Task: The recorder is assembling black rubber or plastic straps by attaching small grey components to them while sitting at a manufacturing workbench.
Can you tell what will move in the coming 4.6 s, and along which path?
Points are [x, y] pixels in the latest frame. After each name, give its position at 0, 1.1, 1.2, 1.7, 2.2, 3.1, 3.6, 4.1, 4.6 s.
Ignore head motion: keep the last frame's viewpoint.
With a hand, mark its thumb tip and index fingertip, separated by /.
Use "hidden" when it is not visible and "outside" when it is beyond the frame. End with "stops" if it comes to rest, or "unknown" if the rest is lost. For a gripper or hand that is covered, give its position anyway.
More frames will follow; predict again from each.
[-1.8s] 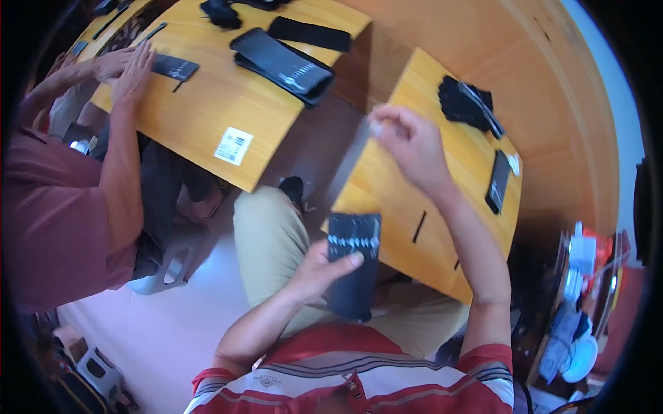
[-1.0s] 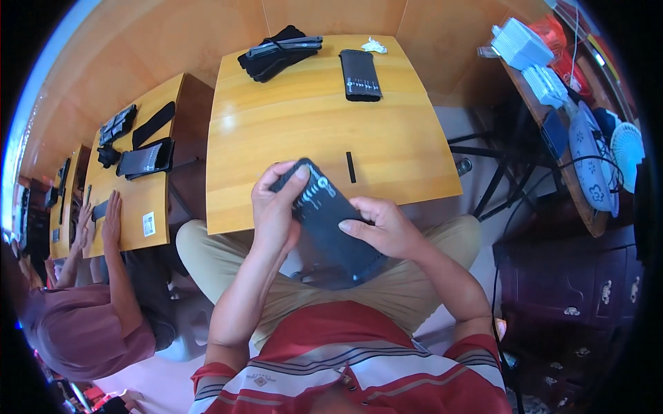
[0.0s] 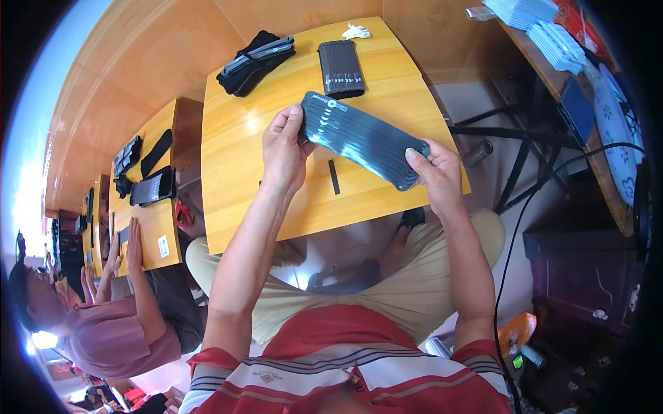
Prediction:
black fabric panel with printed grey strips: [363, 140] [378, 142] [376, 143] [377, 135] [379, 109] [344, 53] [339, 64] [343, 70] [342, 69]
left hand: [295, 105]/[308, 106] [319, 111]/[325, 109] [317, 113]/[324, 111] [331, 138]/[314, 102] [355, 147]/[355, 136] [337, 61]/[341, 63] [332, 71]/[331, 71] [335, 81]/[325, 78] [335, 81]/[325, 77]
right hand: [409, 149]/[401, 148] [424, 149]/[417, 143] [422, 150]/[416, 143] [430, 144]/[426, 133] [447, 135]/[428, 118] [360, 55]/[361, 54] [351, 64]/[354, 65] [353, 70]/[357, 72] [354, 71]/[361, 69]

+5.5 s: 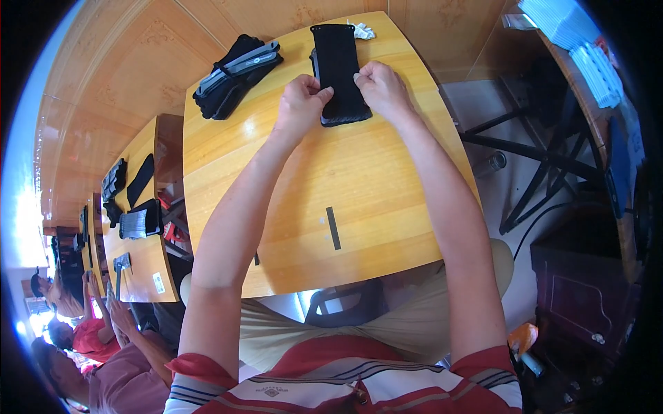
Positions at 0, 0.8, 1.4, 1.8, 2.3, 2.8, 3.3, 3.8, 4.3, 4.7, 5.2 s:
black fabric panel with printed grey strips: [340, 72] [340, 84] [339, 82] [333, 92] stops
tied bundle of black fabric pieces: [235, 81] [235, 81] [235, 81] [235, 81] [235, 81] [235, 81] [237, 79] [251, 69] [257, 73] [262, 75] [276, 72]
stack of narrow black and grey strips: [239, 67] [239, 67] [239, 67] [239, 67] [239, 67] [233, 72] [237, 73] [252, 62] [275, 58] [283, 58] [292, 36]
stack of narrow black and grey strips: [237, 61] [237, 61] [237, 61] [237, 61] [237, 61] [237, 61] [239, 64] [253, 53] [272, 41] [274, 37] [283, 32]
left hand: [331, 91]/[321, 91] [332, 95]/[319, 87] [323, 102]/[312, 94] [256, 203]/[256, 198] [225, 224]/[227, 220] [219, 221]/[219, 218] [226, 124]/[213, 111] [242, 87]/[225, 67] [241, 87]/[231, 62] [253, 75]/[235, 60] [271, 71]/[256, 59]
right hand: [357, 74]/[364, 77] [356, 83]/[363, 86] [364, 87]/[370, 86] [332, 77]/[340, 73] [277, 61]/[271, 48] [273, 48]/[266, 44] [262, 81]/[266, 65] [280, 61]/[278, 50] [306, 57]/[304, 45] [311, 58]/[310, 45] [311, 3]/[318, 15]

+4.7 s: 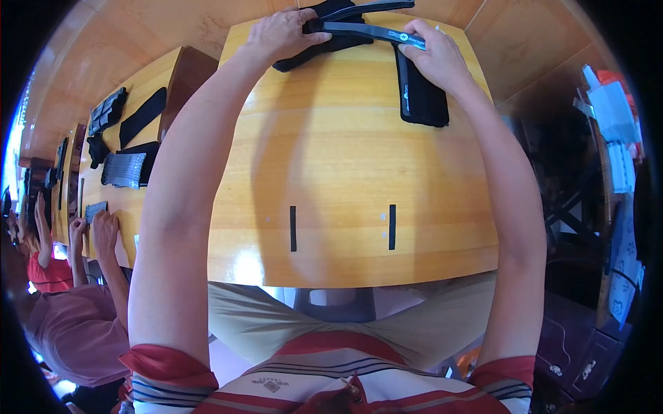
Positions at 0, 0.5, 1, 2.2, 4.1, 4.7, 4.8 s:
tied bundle of black fabric pieces: [321, 39] [338, 42] [340, 34] [344, 33] [345, 39] [344, 37] [342, 32]
stack of narrow black and grey strips: [373, 33] [401, 18] [434, 38] outside [488, 47] [505, 23] [488, 31]
stack of narrow black and grey strips: [368, 8] [386, 9] [408, 58] [429, 6] [391, 15] [373, 19] [364, 30]
left hand: [330, 36]/[311, 12] [354, 40]/[335, 21] [347, 42]/[331, 24] [346, 22]/[318, 12] [339, 33]/[328, 36] [353, 37]/[341, 27] [351, 43]/[347, 28]
right hand: [405, 47]/[407, 35] [440, 1]/[433, 13] outside [422, 18]/[427, 10] [442, 13]/[438, 1] [431, 25]/[429, 5] [412, 28]/[408, 22]

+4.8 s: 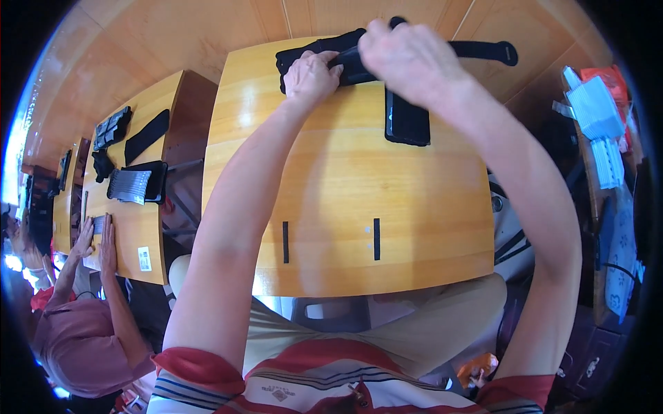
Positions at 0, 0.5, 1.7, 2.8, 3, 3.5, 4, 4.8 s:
tied bundle of black fabric pieces: [331, 57] [329, 56] [320, 56] [321, 59] [310, 60] [309, 58] [308, 74] [316, 103]
stack of narrow black and grey strips: [461, 49] [454, 116] [417, 71] [374, 29] [398, 39] [377, 58] [328, 35] [387, 297]
stack of narrow black and grey strips: [350, 56] [346, 80] [328, 66] [293, 22] [289, 29] [342, 40] [289, 66] [289, 111]
left hand: [338, 69]/[335, 55] [336, 79]/[338, 60] [339, 77]/[336, 64] [333, 89]/[331, 65] [330, 91]/[330, 68] [313, 95]/[313, 78] [299, 102]/[299, 83] [356, 289]/[345, 250]
right hand: [389, 54]/[386, 48] [385, 107]/[387, 106] [362, 69]/[354, 63] [334, 28]/[320, 16] [339, 43]/[325, 38] [317, 63]/[321, 62] [316, 51]/[328, 39] [371, 260]/[360, 246]

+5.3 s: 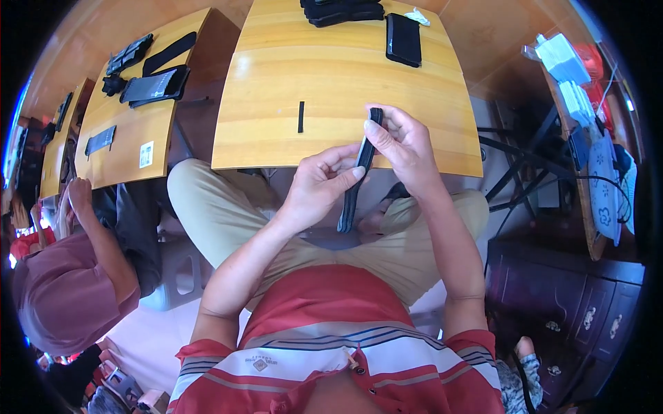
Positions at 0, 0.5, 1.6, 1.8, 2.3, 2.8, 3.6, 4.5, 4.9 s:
stack of narrow black and grey strips: [362, 169] [347, 196] [314, 136] [320, 140] [335, 143] [334, 147] [353, 131] [319, 140] [307, 128]
left hand: [360, 171]/[364, 145] [352, 178]/[354, 169] [323, 159]/[322, 136] [328, 164]/[328, 140] [350, 194]/[344, 150] [347, 196]/[343, 157] [364, 200]/[346, 155] [322, 154]/[315, 124] [321, 162]/[307, 154]
right hand: [367, 123]/[365, 113] [352, 157]/[343, 137] [349, 208]/[345, 185] [352, 214]/[349, 195] [361, 215]/[358, 204] [361, 215]/[356, 206] [379, 202]/[379, 180] [340, 207]/[358, 175] [350, 200]/[347, 182]

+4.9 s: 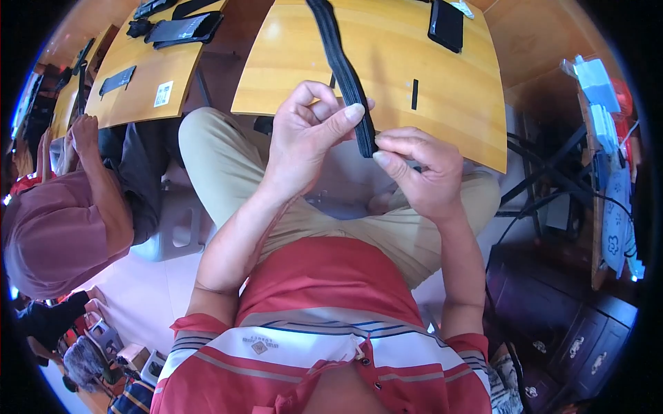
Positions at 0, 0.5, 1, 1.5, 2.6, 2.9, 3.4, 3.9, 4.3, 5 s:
stack of narrow black and grey strips: [346, 76] [375, 87] [380, 84] [363, 78] [362, 83] [359, 79] [368, 75] [393, 80] [401, 103] [373, 86]
left hand: [355, 111]/[341, 102] [358, 142]/[354, 116] [366, 146]/[365, 127] [367, 148]/[364, 127] [369, 160]/[367, 139] [370, 156]/[365, 134] [371, 153]/[370, 127] [374, 162]/[376, 138] [365, 178]/[370, 157] [373, 160]/[369, 146]
right hand: [378, 159]/[379, 139] [380, 162]/[378, 144] [380, 163]/[383, 135] [385, 159]/[386, 149] [385, 163]/[385, 154] [387, 160]/[384, 148] [386, 160]/[390, 151] [389, 168]/[395, 162] [390, 182]/[394, 174] [382, 161]/[387, 143]

